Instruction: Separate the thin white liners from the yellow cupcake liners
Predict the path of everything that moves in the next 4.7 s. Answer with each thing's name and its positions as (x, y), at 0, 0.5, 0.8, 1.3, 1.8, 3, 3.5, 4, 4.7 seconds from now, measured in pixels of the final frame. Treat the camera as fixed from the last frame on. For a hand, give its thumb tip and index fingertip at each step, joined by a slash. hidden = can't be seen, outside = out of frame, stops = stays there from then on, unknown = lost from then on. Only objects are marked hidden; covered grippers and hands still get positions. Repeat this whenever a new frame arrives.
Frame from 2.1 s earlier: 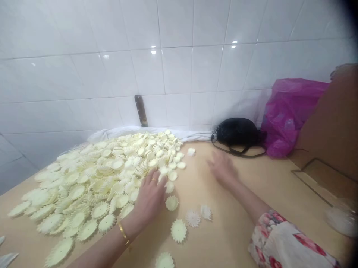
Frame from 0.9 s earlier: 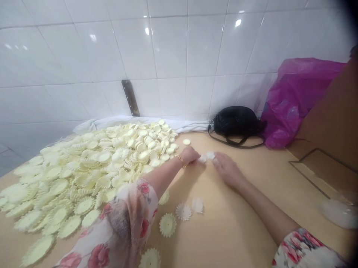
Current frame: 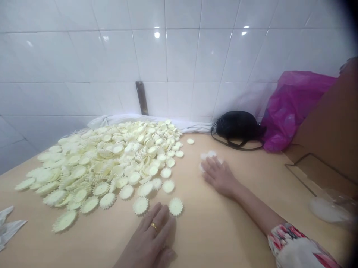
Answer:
yellow fluted cupcake liner stack: (176, 206) (176, 206) (192, 196) (193, 196) (197, 200) (208, 179) (210, 180) (194, 202) (171, 194)
yellow fluted cupcake liner: (163, 235) (167, 233) (169, 232) (141, 209) hidden hidden hidden hidden hidden
left hand: (165, 251)/(177, 224) (186, 215)/(187, 210) (159, 234)/(166, 230) (136, 197)/(136, 194) (164, 200)/(168, 193) (191, 146)/(191, 145) (204, 185)/(203, 188) (198, 190)/(198, 202) (168, 190)/(166, 203)
right hand: (205, 177)/(202, 166) (207, 181)/(206, 185) (193, 195)/(191, 188) (198, 187)/(203, 198) (199, 188)/(201, 195) (211, 174)/(211, 182) (216, 175)/(217, 179) (198, 188)/(201, 194) (281, 220)/(274, 219)

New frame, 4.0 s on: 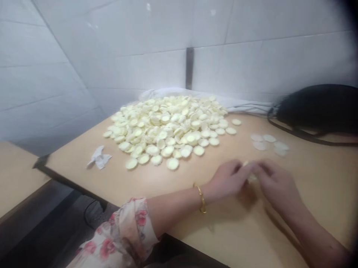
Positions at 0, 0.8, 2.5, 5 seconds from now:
yellow fluted cupcake liner stack: (250, 172) (222, 159) (233, 168) (228, 164)
left hand: (250, 164)/(246, 176) (217, 156)/(213, 167) (233, 167)/(234, 169) (225, 162)/(232, 165)
right hand: (251, 162)/(251, 170) outside (263, 183)/(243, 170) unknown

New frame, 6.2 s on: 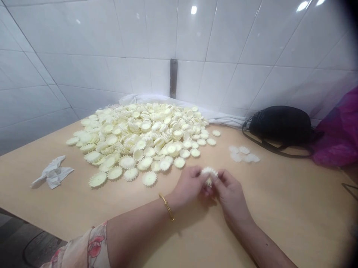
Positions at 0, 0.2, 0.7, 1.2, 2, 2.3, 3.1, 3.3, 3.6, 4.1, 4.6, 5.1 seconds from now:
yellow fluted cupcake liner stack: (209, 175) (211, 173) (208, 175) (202, 170) (201, 171) (204, 172) (201, 182) (207, 179) (205, 175) (208, 175) (207, 169) (204, 178)
left hand: (213, 174)/(211, 181) (217, 177)/(215, 181) (211, 173)/(204, 182) (205, 166)/(195, 177) (207, 170)/(196, 181) (208, 170)/(198, 181) (208, 167)/(205, 180) (209, 165)/(212, 179) (210, 172)/(207, 179) (211, 172)/(206, 174) (208, 165)/(211, 174) (211, 172)/(207, 181)
right hand: (212, 174)/(213, 182) (213, 172)/(217, 184) (217, 166)/(219, 182) (213, 140)/(213, 142) (225, 142)/(225, 141) (223, 142)/(222, 146) (205, 178)/(205, 180) (209, 175)/(209, 180) (215, 176)/(206, 174) (212, 171)/(210, 169) (211, 178)/(205, 178) (211, 172)/(209, 177)

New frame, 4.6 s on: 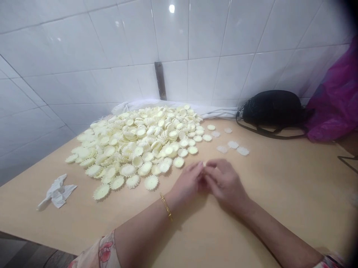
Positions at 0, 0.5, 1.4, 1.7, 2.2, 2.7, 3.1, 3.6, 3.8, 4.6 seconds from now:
yellow fluted cupcake liner stack: (204, 165) (203, 174) (210, 171) (204, 172) (203, 169) (205, 171) (205, 172) (202, 167) (202, 166) (209, 168)
left hand: (204, 161)/(209, 168) (209, 167)/(206, 176) (209, 176)/(215, 172) (213, 172)/(211, 173) (211, 169)/(212, 169) (206, 177)/(210, 170) (206, 176)/(206, 169) (209, 172)/(202, 172) (209, 169)/(201, 172) (209, 170)/(204, 171)
right hand: (209, 173)/(204, 174) (208, 167)/(207, 172) (212, 163)/(214, 167) (213, 168)/(213, 172) (211, 169)/(208, 172) (213, 170)/(211, 175) (212, 169)/(211, 173) (208, 171)/(204, 168) (210, 172)/(203, 170) (216, 166)/(212, 170)

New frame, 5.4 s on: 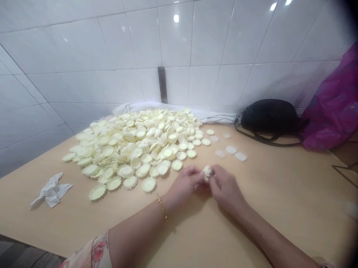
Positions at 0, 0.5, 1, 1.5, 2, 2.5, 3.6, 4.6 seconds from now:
yellow fluted cupcake liner stack: (207, 173) (206, 173) (205, 173) (202, 171) (200, 174) (201, 174) (201, 177) (195, 170)
left hand: (210, 173)/(202, 176) (207, 175)/(199, 172) (210, 177)/(202, 179) (210, 174)/(203, 169) (207, 179)/(205, 174) (206, 174)/(203, 180) (204, 177)/(203, 170) (192, 173)/(193, 176)
right hand: (212, 175)/(212, 181) (212, 173)/(210, 177) (211, 177)/(207, 179) (211, 177)/(207, 180) (208, 176)/(206, 176) (207, 170)/(202, 176) (205, 172)/(207, 179) (206, 172)/(209, 184)

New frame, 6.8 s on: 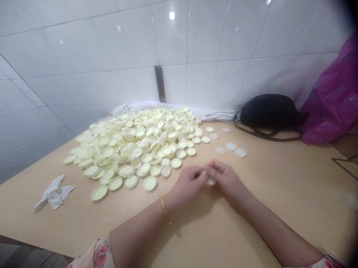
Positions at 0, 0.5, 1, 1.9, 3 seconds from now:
yellow fluted cupcake liner stack: (209, 178) (205, 175) (204, 169) (209, 171) (205, 173)
left hand: (210, 175)/(203, 184) (209, 179)/(205, 180) (206, 169)/(199, 179) (206, 167)/(203, 172) (210, 173)/(206, 179)
right hand: (206, 167)/(208, 175) (207, 163)/(208, 174) (201, 175)/(202, 175) (212, 162)/(217, 173) (210, 167)/(214, 176)

